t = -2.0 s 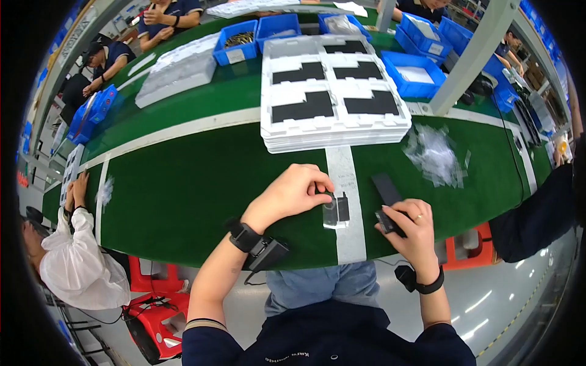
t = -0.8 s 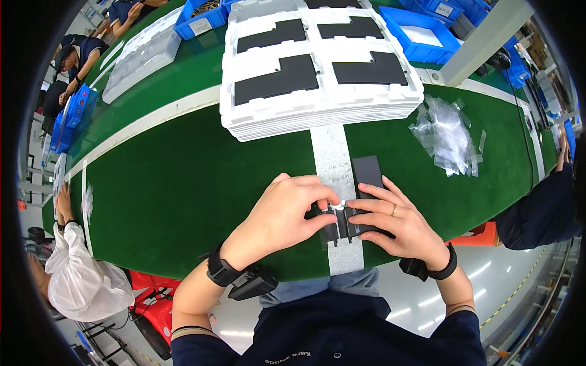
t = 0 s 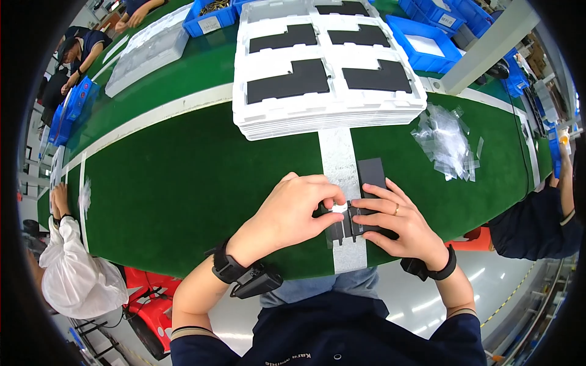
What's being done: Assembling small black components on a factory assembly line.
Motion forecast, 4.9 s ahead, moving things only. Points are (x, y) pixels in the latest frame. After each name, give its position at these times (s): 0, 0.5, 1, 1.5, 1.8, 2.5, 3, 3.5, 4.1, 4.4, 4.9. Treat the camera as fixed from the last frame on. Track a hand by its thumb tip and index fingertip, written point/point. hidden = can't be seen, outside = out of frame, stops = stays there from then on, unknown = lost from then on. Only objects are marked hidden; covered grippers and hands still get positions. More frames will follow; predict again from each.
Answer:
black L-shaped plate: (372, 194) (380, 202) (342, 171) (316, 154) (314, 154) (317, 156) (315, 154) (325, 174) (320, 169) (318, 166) (316, 172)
small black strip with clear film: (339, 225) (357, 231) (321, 149) (311, 131) (308, 136) (307, 140) (307, 144) (312, 139) (320, 131) (321, 130) (320, 147)
left hand: (339, 218)/(339, 202) (341, 181)/(335, 141) (341, 186)/(323, 114) (303, 147)/(302, 127) (305, 149)/(302, 136) (305, 153)/(302, 139) (307, 153)/(299, 142) (308, 163)/(309, 148) (301, 155)/(299, 143) (300, 150)/(300, 143) (296, 162)/(296, 154)
right hand: (368, 235)/(360, 222) (386, 242)/(365, 214) (337, 180)/(345, 132) (330, 155)/(327, 140) (327, 151)/(327, 142) (327, 154)/(328, 144) (329, 153)/(336, 150) (332, 155)/(330, 154) (324, 168)/(339, 168) (322, 164)/(333, 164) (318, 178)/(336, 174)

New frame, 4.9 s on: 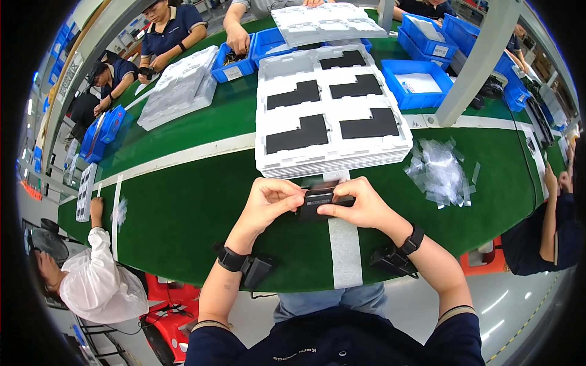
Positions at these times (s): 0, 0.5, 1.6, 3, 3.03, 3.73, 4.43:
black L-shaped plate: (318, 207) (321, 211) (327, 199) (328, 208) (328, 208) (327, 218) (316, 232)
small black strip with clear film: (320, 188) (321, 187) (342, 149) (342, 150) (342, 150) (339, 168) (338, 164)
left hand: (301, 199)/(301, 193) (309, 205)/(301, 204) (315, 188)/(319, 182) (318, 195)/(321, 188) (319, 195)/(321, 187) (322, 203)/(324, 199) (316, 205)/(324, 189)
right hand: (320, 212)/(336, 208) (321, 216)/(335, 211) (341, 181)/(335, 182) (332, 195)/(320, 172) (333, 195)/(323, 172) (331, 189)/(338, 198) (330, 208)/(320, 182)

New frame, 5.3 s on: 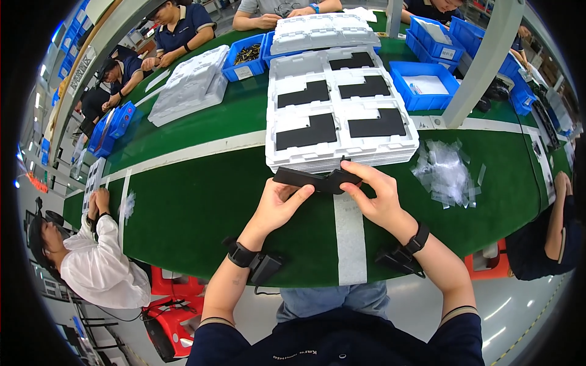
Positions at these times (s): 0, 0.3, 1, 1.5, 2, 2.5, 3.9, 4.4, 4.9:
black L-shaped plate: (318, 181) (319, 182) (318, 172) (283, 59) (300, 66) stops
small black strip with clear film: (345, 160) (349, 165) (356, 177) (351, 165) (354, 164) (355, 164) (334, 188) (337, 188) (501, 139)
left hand: (311, 188)/(315, 176) (311, 188)/(317, 182) (280, 163)/(286, 162) (259, 56)/(261, 61) (297, 79)/(290, 76) (315, 82)/(298, 69) (348, 185)/(340, 176) (342, 181)/(343, 176) (328, 179)/(335, 189)
right hand: (342, 186)/(342, 164) (342, 186)/(338, 162) (355, 162)/(358, 145) (349, 170)/(350, 144) (346, 173)/(344, 158) (346, 173)/(344, 147) (352, 173)/(351, 161) (357, 173)/(357, 159) (503, 144)/(507, 136)

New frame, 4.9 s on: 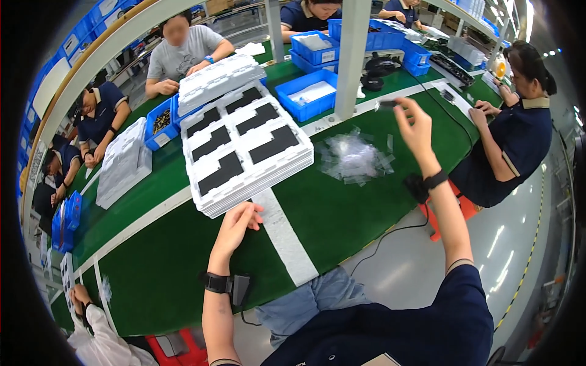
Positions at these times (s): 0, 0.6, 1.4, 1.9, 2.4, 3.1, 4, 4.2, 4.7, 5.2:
small black strip with clear film: (386, 105) (436, 116) stops
left hand: (252, 204)/(263, 211) (254, 207)/(263, 215) (262, 211)/(266, 213) (267, 213)/(269, 209) (214, 194)/(194, 180) (217, 194)/(201, 182) (216, 199)/(210, 203) stops
right hand: (399, 109)/(400, 100) (428, 122)/(438, 118) (420, 120)/(422, 111) (345, 158)/(348, 133) (311, 138)/(314, 122) (303, 137)/(301, 119) unknown

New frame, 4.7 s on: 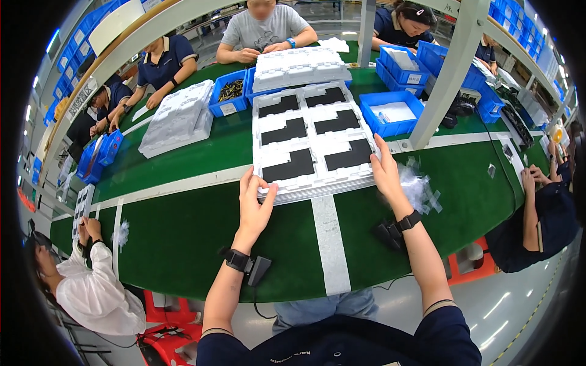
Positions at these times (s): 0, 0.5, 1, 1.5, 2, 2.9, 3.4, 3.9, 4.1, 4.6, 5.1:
left hand: (275, 187)/(266, 190) (274, 187)/(265, 190) (273, 186)/(264, 188) (273, 184)/(264, 186) (272, 182)/(263, 186) (272, 185)/(263, 186) (272, 186)/(263, 187) (271, 186)/(267, 173) (272, 186)/(268, 174) (270, 186)/(265, 169) (270, 185)/(263, 167)
right hand: (374, 156)/(378, 134) (373, 157)/(375, 136) (372, 156)/(373, 136) (372, 154)/(373, 136) (372, 155)/(372, 136) (384, 145)/(381, 135) (380, 149)/(380, 139) (377, 151)/(377, 142) (376, 152)/(376, 143) (381, 150)/(378, 141) (381, 150)/(377, 142)

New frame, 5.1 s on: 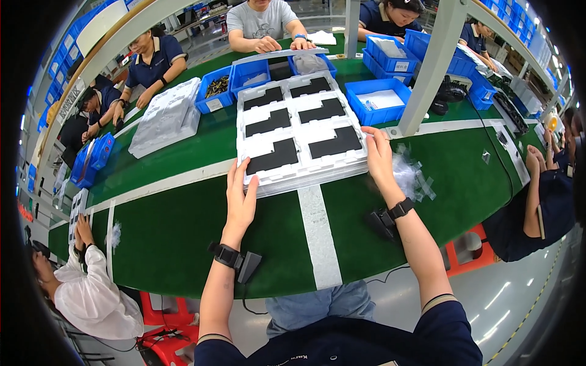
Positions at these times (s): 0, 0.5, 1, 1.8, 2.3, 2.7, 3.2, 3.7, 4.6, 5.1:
left hand: (255, 176)/(248, 158) (257, 176)/(249, 159) (255, 175)/(245, 157) (237, 172)/(238, 160) (239, 172)/(239, 161) (240, 173)/(239, 162) (242, 173)/(238, 162) stops
right hand: (369, 136)/(365, 128) (367, 135)/(366, 128) (371, 134)/(374, 128) (373, 131)/(369, 133) (374, 130)/(371, 130) (372, 133)/(369, 132) (371, 134)/(369, 133) (370, 134)/(370, 134) (382, 132)/(377, 130) (385, 131)/(378, 130)

